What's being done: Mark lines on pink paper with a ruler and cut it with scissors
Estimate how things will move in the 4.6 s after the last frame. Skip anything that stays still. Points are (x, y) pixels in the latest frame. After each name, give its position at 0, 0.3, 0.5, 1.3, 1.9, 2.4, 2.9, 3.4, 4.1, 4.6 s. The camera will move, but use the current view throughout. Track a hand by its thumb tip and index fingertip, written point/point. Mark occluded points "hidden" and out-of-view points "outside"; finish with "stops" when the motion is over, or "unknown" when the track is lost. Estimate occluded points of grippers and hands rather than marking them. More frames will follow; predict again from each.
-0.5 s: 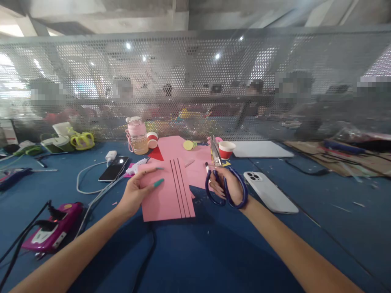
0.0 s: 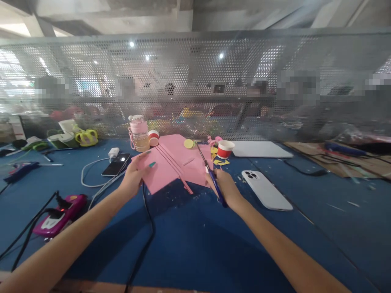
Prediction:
pink paper sheet with black lines: (158, 168) (175, 159) (185, 155) (188, 154) stops
blue-handled scissors: (211, 174) (212, 172) (215, 168) (215, 170) (233, 163) (227, 162) (233, 162) (232, 164) (232, 164) (222, 168)
narrow pink paper strip: (185, 182) (185, 182) (185, 182) (180, 169) (195, 163) (199, 171) (198, 163) (196, 161) (186, 141) (191, 182)
left hand: (154, 163)/(150, 153) (173, 154)/(171, 144) (182, 164)/(177, 155) (186, 174)/(188, 176) (184, 154)/(188, 160) (197, 179)/(195, 177) (196, 167)/(189, 170) (193, 165)/(187, 165) (179, 154)/(182, 154) (184, 168)/(190, 171)
right hand: (202, 174)/(207, 183) (209, 173)/(210, 182) (213, 172)/(215, 178) (205, 163)/(209, 180) (209, 161)/(220, 167) (203, 167)/(219, 168) (212, 159)/(223, 167) (210, 160)/(223, 168) (213, 159)/(215, 163) (212, 159)/(209, 171)

